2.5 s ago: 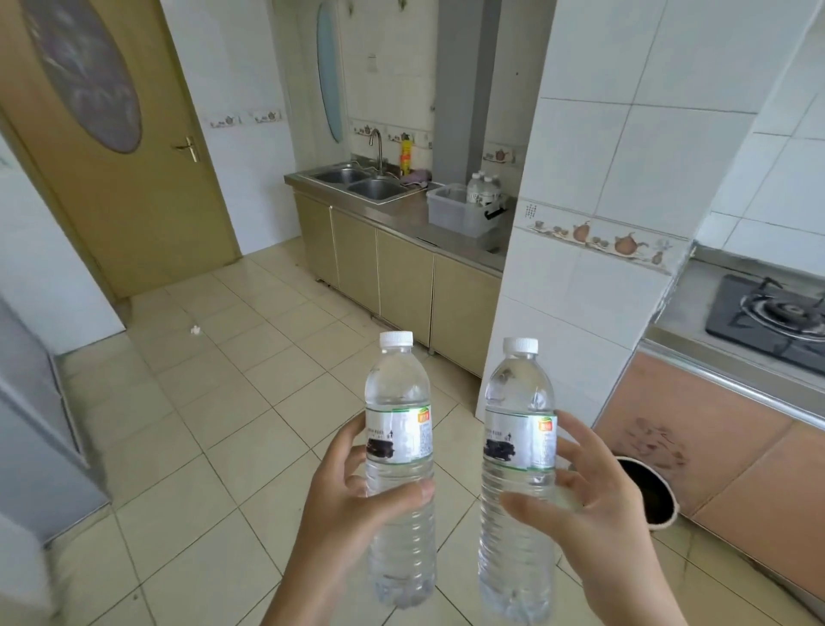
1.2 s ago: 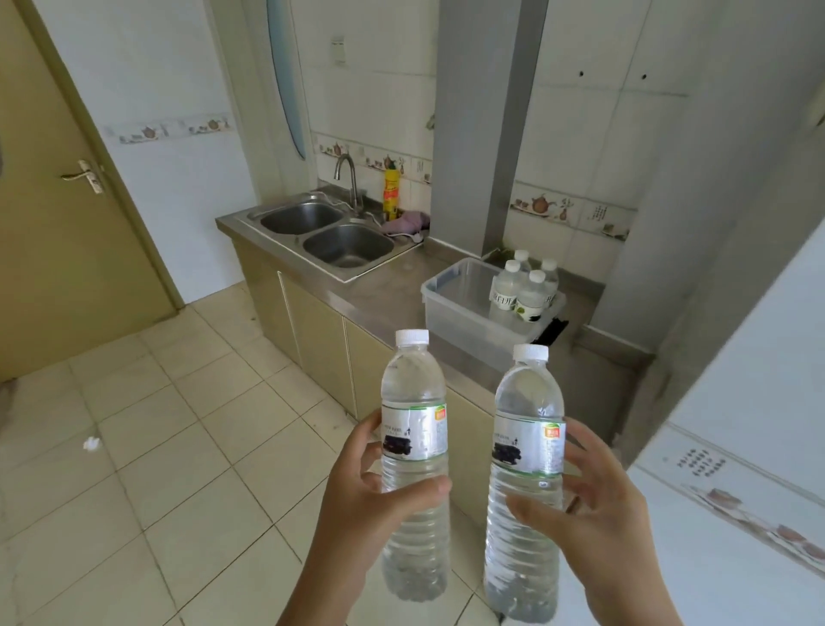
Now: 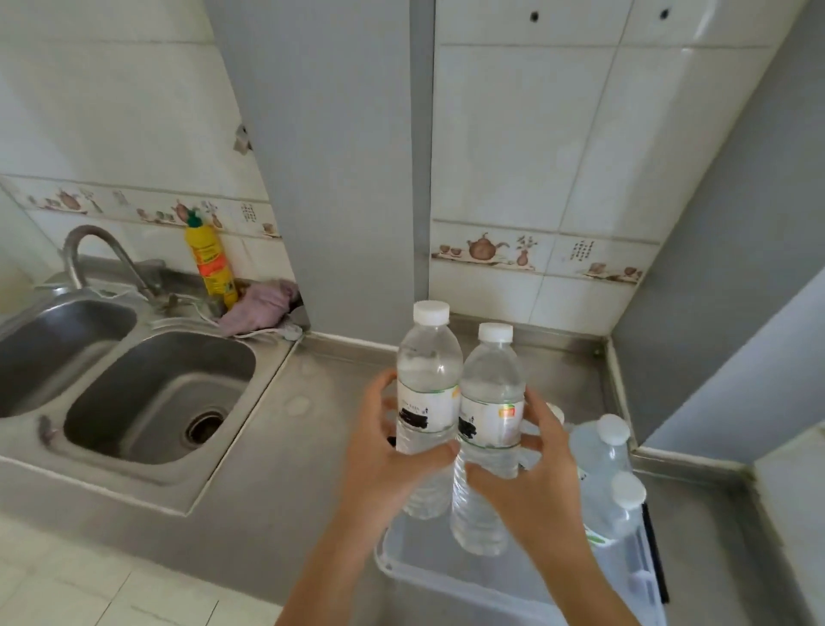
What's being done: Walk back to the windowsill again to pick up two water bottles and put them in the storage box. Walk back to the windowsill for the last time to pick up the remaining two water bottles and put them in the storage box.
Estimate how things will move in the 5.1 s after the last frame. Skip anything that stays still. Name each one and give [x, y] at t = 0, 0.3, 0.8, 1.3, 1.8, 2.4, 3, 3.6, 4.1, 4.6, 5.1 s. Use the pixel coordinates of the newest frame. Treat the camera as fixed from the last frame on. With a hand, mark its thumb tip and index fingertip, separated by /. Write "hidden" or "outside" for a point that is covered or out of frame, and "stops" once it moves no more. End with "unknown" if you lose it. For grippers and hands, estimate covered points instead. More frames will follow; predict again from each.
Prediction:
water bottle with black-marked white label: [427, 413] [425, 378] [431, 392] [430, 403] [419, 404] hidden hidden hidden hidden hidden hidden
water bottle with black-marked white label: [489, 439] [481, 409] [482, 415] [479, 424] hidden hidden hidden hidden hidden hidden hidden
left hand: [464, 456]/[412, 372] [453, 422]/[425, 349] [455, 437]/[437, 376] [459, 440]/[441, 374] [533, 453]/[544, 420] unknown
right hand: [458, 470]/[512, 391] [448, 435]/[496, 381] [463, 425]/[495, 391] [465, 429]/[494, 385] [573, 540]/[587, 488] unknown

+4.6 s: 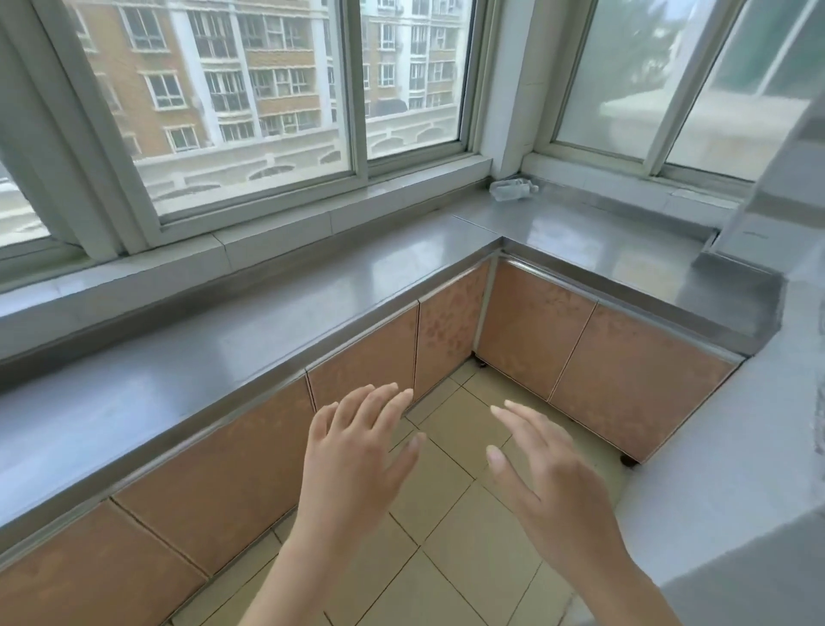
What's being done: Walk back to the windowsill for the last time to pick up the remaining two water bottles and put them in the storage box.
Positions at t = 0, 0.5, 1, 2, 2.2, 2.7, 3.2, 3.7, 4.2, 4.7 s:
water bottle with green leaf label: [511, 187] [511, 187] [511, 187] [511, 187] [511, 187] [512, 184] [508, 193] [506, 197] [483, 162] [439, 133]
water bottle with black and orange marked label: [514, 194] [514, 194] [514, 194] [514, 194] [514, 194] [514, 194] [521, 198] [522, 196] [503, 162] [453, 143]
left hand: [416, 437]/[404, 403] [451, 291]/[443, 280] [496, 231]/[487, 227] [499, 183]/[494, 176] [507, 177]/[502, 171] [504, 185]/[498, 182] [513, 189]/[500, 197] [515, 189]/[503, 191] [493, 157]/[476, 156] [452, 140]/[427, 124]
right hand: [492, 454]/[489, 411] [495, 307]/[497, 291] [533, 238]/[533, 227] [525, 172]/[526, 169] [523, 175]/[526, 171] [524, 185]/[523, 188] [515, 191]/[527, 192] [518, 191]/[526, 186] [503, 158]/[507, 150] [461, 143]/[455, 122]

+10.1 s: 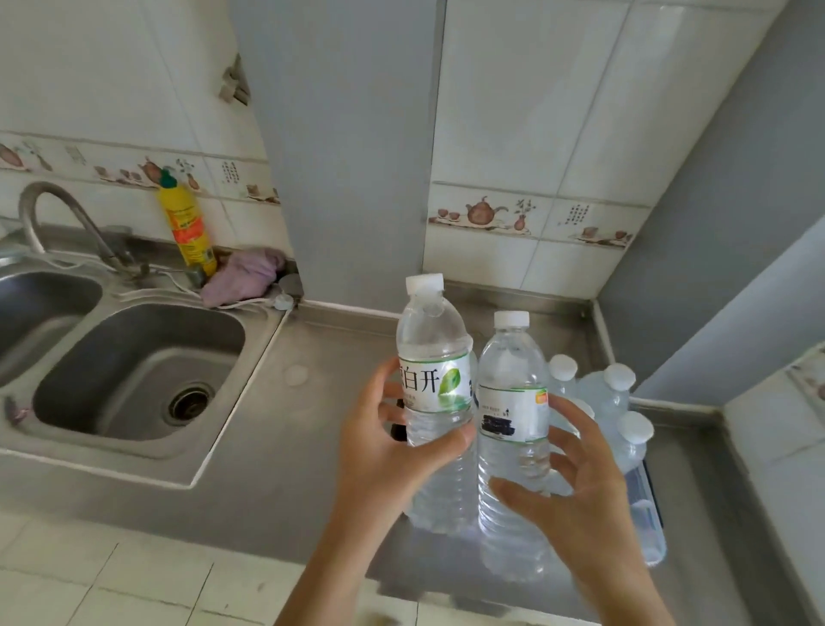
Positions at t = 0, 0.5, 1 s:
water bottle with black and orange marked label: [513, 443] [506, 406] [498, 423]
left hand: [474, 441]/[419, 358] [471, 435]/[443, 378] [471, 448]/[439, 392]
right hand: [488, 499]/[539, 408] [476, 443]/[518, 393] [473, 437]/[511, 393]

